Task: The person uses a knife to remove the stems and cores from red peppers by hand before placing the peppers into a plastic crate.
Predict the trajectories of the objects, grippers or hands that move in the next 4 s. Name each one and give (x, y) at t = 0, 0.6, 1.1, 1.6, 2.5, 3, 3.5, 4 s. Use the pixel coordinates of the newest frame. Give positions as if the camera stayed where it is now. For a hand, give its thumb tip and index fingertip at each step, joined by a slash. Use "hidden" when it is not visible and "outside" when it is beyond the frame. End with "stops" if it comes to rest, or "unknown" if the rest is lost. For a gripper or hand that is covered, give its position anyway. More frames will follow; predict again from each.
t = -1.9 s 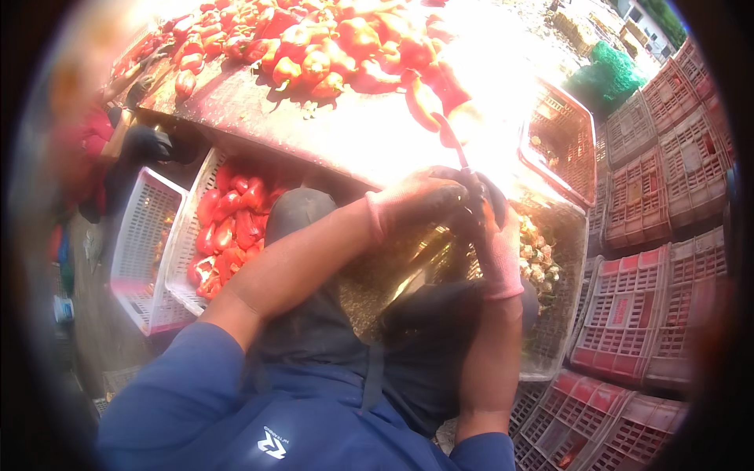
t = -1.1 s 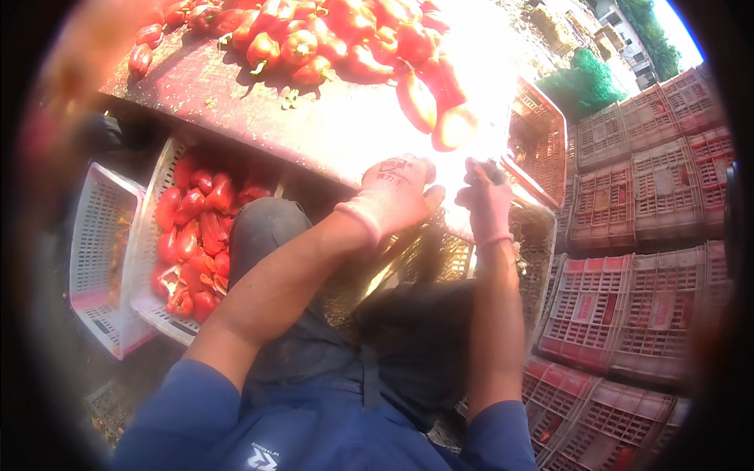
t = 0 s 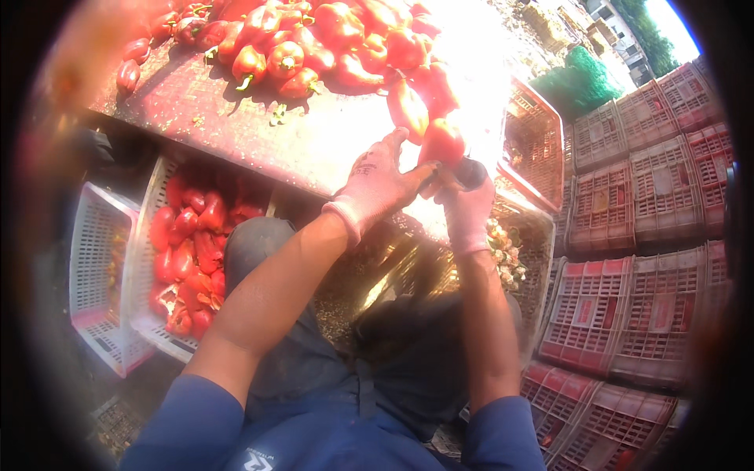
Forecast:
curved knife: hidden (449, 181) (442, 187) (417, 193) (441, 196) (461, 185) (465, 186) hidden
red pepper: (442, 145) (417, 160) (406, 150) (406, 164) (360, 115) (427, 200) stops
left hand: (431, 169)/(399, 135) (424, 173)/(427, 148) (425, 168)/(410, 128) (417, 147)/(417, 135) (333, 82)/(347, 68) (438, 196)/(438, 176) (431, 218)/(430, 178) (435, 197)/(428, 156)
right hand: (438, 165)/(447, 163) (428, 208)/(427, 194) (428, 216)/(423, 212) (402, 222)/(402, 217) (426, 227)/(423, 219) (424, 217)/(442, 184) (425, 227)/(438, 197) (433, 220)/(444, 193)

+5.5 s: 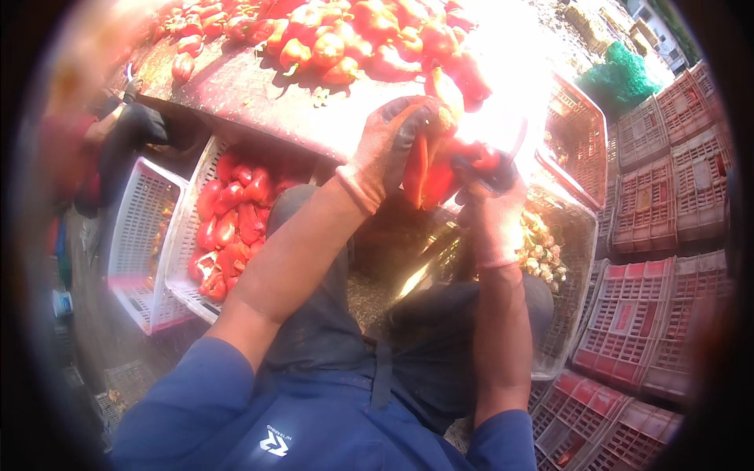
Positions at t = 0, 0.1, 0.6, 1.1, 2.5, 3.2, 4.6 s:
curved knife: (517, 144) (517, 144) (371, 190) (261, 231) (277, 230) (280, 227) (286, 213)
red pepper: (434, 162) (426, 163) (207, 223) (201, 273) (263, 259) (265, 253) (256, 256)
left hand: (430, 111)/(441, 113) (414, 108)/(426, 109) (184, 205)/(191, 194) (207, 278)/(189, 256) (272, 274)/(252, 227) (279, 272)/(258, 225) (258, 273)/(253, 242)
right hand: (454, 163)/(473, 148) (452, 164)/(472, 146) (375, 140)/(405, 117) (251, 266)/(267, 244) (257, 254)/(267, 254) (259, 253)/(266, 243) (260, 252)/(284, 227)

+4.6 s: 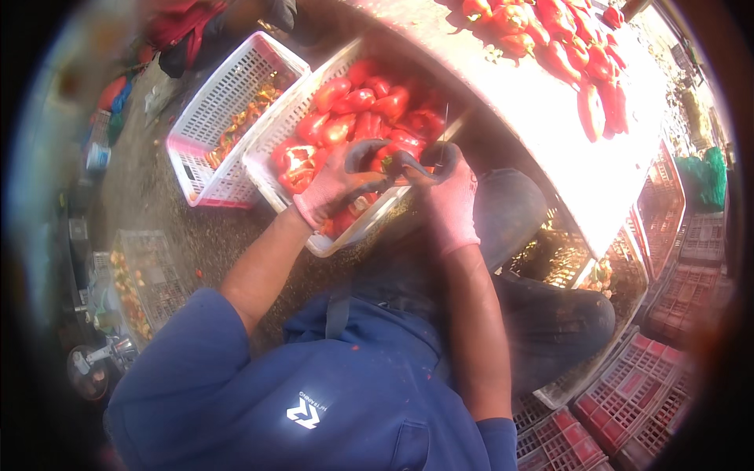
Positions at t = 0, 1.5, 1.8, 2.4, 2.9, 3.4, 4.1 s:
curved knife: (444, 135) (424, 141) (424, 143) (425, 144) (425, 145) (417, 144) (418, 145)
red pepper: (390, 162) (388, 181) (390, 182) (389, 184) (392, 185) (381, 170) (387, 178)
pepper stem and core: (390, 165) (388, 175) (389, 162) (388, 172) (399, 177) hidden hidden
left hand: (388, 180)/(390, 148) (384, 182)/(392, 164) (380, 168)/(388, 159) (386, 183)/(394, 170) (378, 187)/(392, 163) (392, 184)/(382, 152) (385, 181)/(388, 155)
right hand: (401, 160)/(431, 149) (403, 158)/(401, 160) (402, 159)/(401, 158) (401, 159)/(400, 164) (404, 156)/(404, 163) (394, 159)/(407, 157) (394, 166)/(402, 163)

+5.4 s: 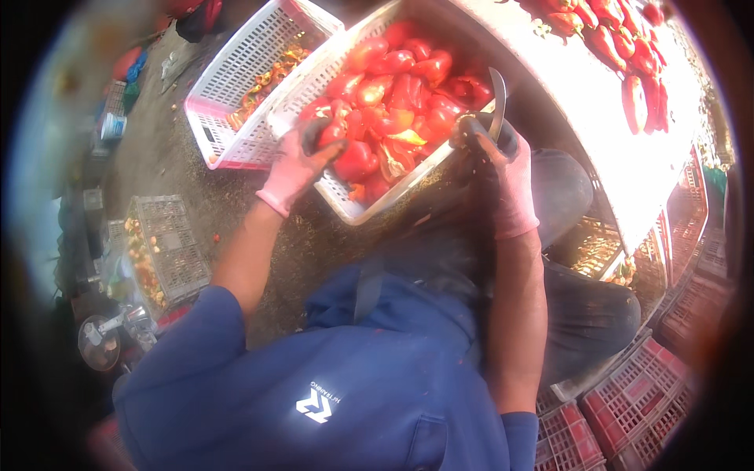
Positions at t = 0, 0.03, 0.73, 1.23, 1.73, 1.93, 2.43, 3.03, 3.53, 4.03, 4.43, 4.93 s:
curved knife: (498, 112) (497, 112) (680, 272) (631, 360) (648, 308) (654, 281) (660, 193) (670, 190) (653, 168) (651, 170) (650, 172) (644, 191)
red pepper: (329, 138) (342, 150) (356, 154) (345, 154) hidden hidden hidden hidden hidden hidden hidden hidden
long red pepper: (634, 104) (634, 104) (634, 104) (634, 104) (634, 104) (634, 104) (622, 82) (651, 151) (650, 156) (646, 157) (640, 155) (631, 158)
pepper stem and core: (461, 132) (459, 132) (671, 229) hidden hidden hidden hidden hidden hidden hidden hidden hidden
left hand: (342, 147)/(332, 124) (347, 160)/(337, 136) (366, 189)/(364, 163) (352, 163)/(349, 149) (539, 99)/(539, 75) (598, 105)/(587, 74) (640, 121)/(630, 86) (652, 175)/(644, 155) (658, 174)/(659, 172) (651, 185)/(655, 160) (639, 183)/(649, 154) (639, 181)/(645, 154)
right hand: (467, 133)/(467, 119) (466, 133)/(466, 119) (684, 241)/(676, 224) (616, 356)/(614, 361) (686, 240)/(679, 227) (663, 209)/(657, 202) (651, 204)/(654, 197) (657, 198)/(650, 191) (633, 192)/(627, 187) (632, 194)/(625, 187) (633, 196)/(625, 188) (635, 197)/(620, 195)

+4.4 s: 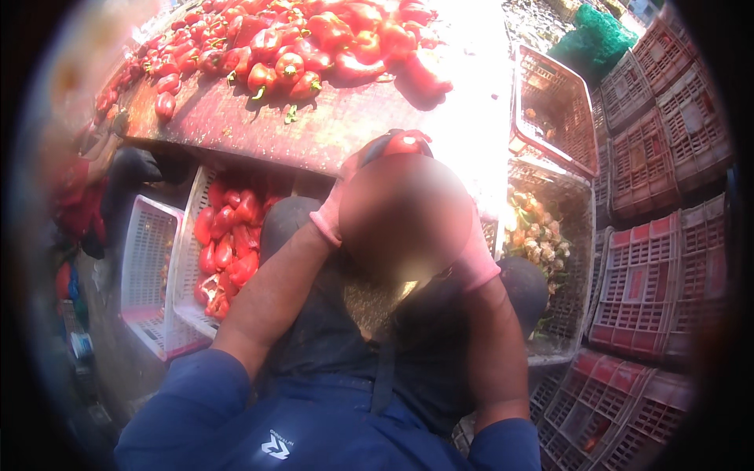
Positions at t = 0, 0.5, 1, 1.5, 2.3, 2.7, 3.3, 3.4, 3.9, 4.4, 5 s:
curved knife: (426, 150) (433, 173) (412, 183) (397, 208) (423, 172) (430, 166) (449, 159) (449, 160) (458, 157) (447, 160) (436, 164)
long red pepper: (405, 147) (401, 158) (390, 155) (365, 137) (395, 173) (402, 175) (403, 195) (400, 201) (408, 203) (407, 196) (415, 198)
left hand: (412, 177)/(410, 138) (413, 174)/(410, 140) (398, 147)/(400, 134) (362, 121)/(376, 116) (387, 149)/(411, 148) (404, 159)/(414, 164) (410, 190)/(415, 178) (405, 186)/(418, 176) (410, 191)/(419, 168) (408, 204)/(406, 168) (413, 213)/(410, 179)
right hand: (420, 191)/(415, 189) (421, 190)/(414, 198) (404, 201)/(402, 207) (393, 221)/(401, 223) (386, 199)/(401, 186) (393, 195)/(406, 186) (414, 181)/(423, 173) (415, 184)/(423, 173) (427, 181)/(435, 171) (420, 193)/(449, 174) (431, 202)/(447, 187)

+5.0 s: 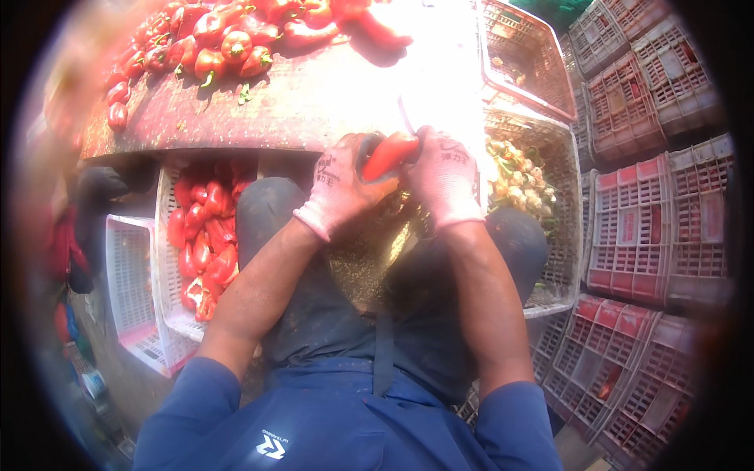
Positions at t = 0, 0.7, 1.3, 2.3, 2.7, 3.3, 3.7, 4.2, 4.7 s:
curved knife: (406, 120) (411, 115) hidden hidden (532, 138) hidden hidden hidden (591, 154)
long red pepper: (389, 159) (377, 168) (372, 175) (376, 156) (368, 131) (207, 202) (364, 80) (663, 245) (204, 191)
left hand: (388, 176)/(380, 140) (385, 162)/(375, 143) (380, 161)/(381, 152) (377, 152)/(375, 145) (374, 127)/(362, 114) (200, 210)/(191, 188) (353, 106)/(337, 60) (646, 259)/(668, 220) (200, 196)/(191, 170)
right hand: (406, 161)/(422, 144) (409, 149)/(425, 140) (412, 142)/(427, 138) (484, 133)/(494, 128) (499, 129)/(523, 121) (229, 231)/(232, 199) (385, 136)/(389, 101) (641, 261)/(647, 236) (529, 187)/(527, 138)

